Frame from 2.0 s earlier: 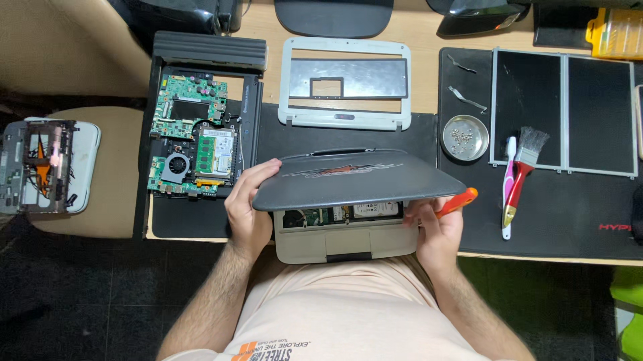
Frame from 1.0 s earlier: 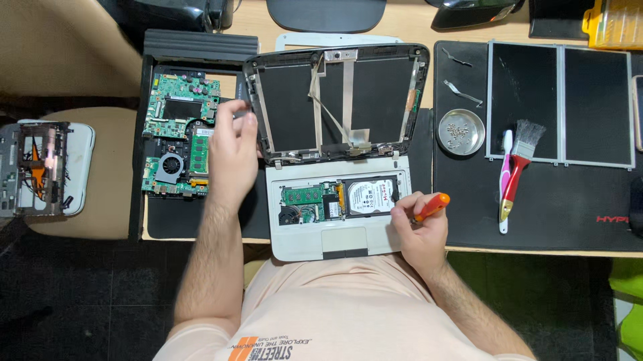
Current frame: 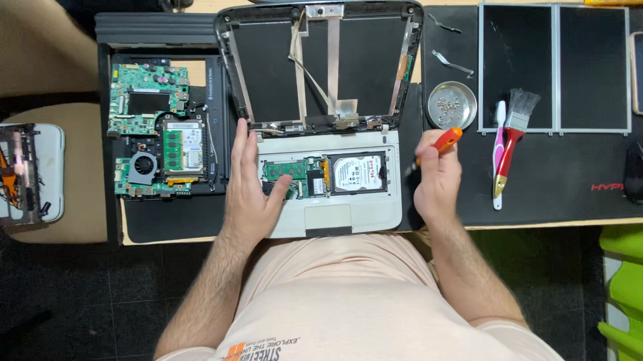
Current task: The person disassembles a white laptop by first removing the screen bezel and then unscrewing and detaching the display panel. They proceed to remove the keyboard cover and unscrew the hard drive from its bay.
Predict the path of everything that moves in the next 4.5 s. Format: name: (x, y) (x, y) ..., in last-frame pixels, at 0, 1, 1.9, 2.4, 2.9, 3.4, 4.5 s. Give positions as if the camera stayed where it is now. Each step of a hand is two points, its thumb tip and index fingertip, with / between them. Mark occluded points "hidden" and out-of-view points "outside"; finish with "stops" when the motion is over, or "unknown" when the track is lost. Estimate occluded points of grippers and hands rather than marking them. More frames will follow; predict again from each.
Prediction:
red and orange screwdriver: (438, 146) (410, 147) (409, 149) (410, 148) (413, 147) (415, 148) (408, 159)
left hand: (290, 173)/(255, 130) (372, 186)/(376, 174) (375, 190)/(376, 179) (388, 197)/(382, 189) (377, 192)/(377, 183) (376, 192)/(376, 183) (374, 191)/(384, 171)
right hand: (432, 145)/(420, 154) (394, 146)/(408, 136) (393, 148)/(410, 136) (394, 149)/(417, 134) (401, 147)/(420, 127) (406, 144)/(420, 126) (417, 162)/(406, 148)

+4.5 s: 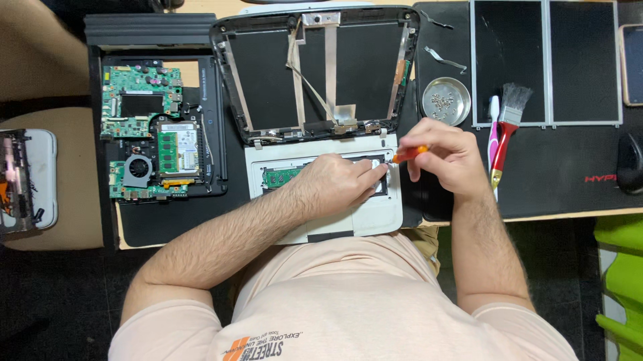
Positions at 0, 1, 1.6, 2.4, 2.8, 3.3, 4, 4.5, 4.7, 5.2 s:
red and orange screwdriver: (406, 154) (412, 153) (412, 153) (411, 150) (408, 146) (423, 134) (409, 140) (410, 153) (408, 151) (410, 143)
right hand: (415, 158)/(404, 144) (418, 156)/(420, 142) (423, 152)/(413, 137) (419, 149)/(414, 139) (424, 138)/(405, 133) (441, 125)/(428, 108) (416, 137)/(412, 125) (413, 159)/(403, 141) (414, 155)/(406, 145) (421, 142)/(404, 125)

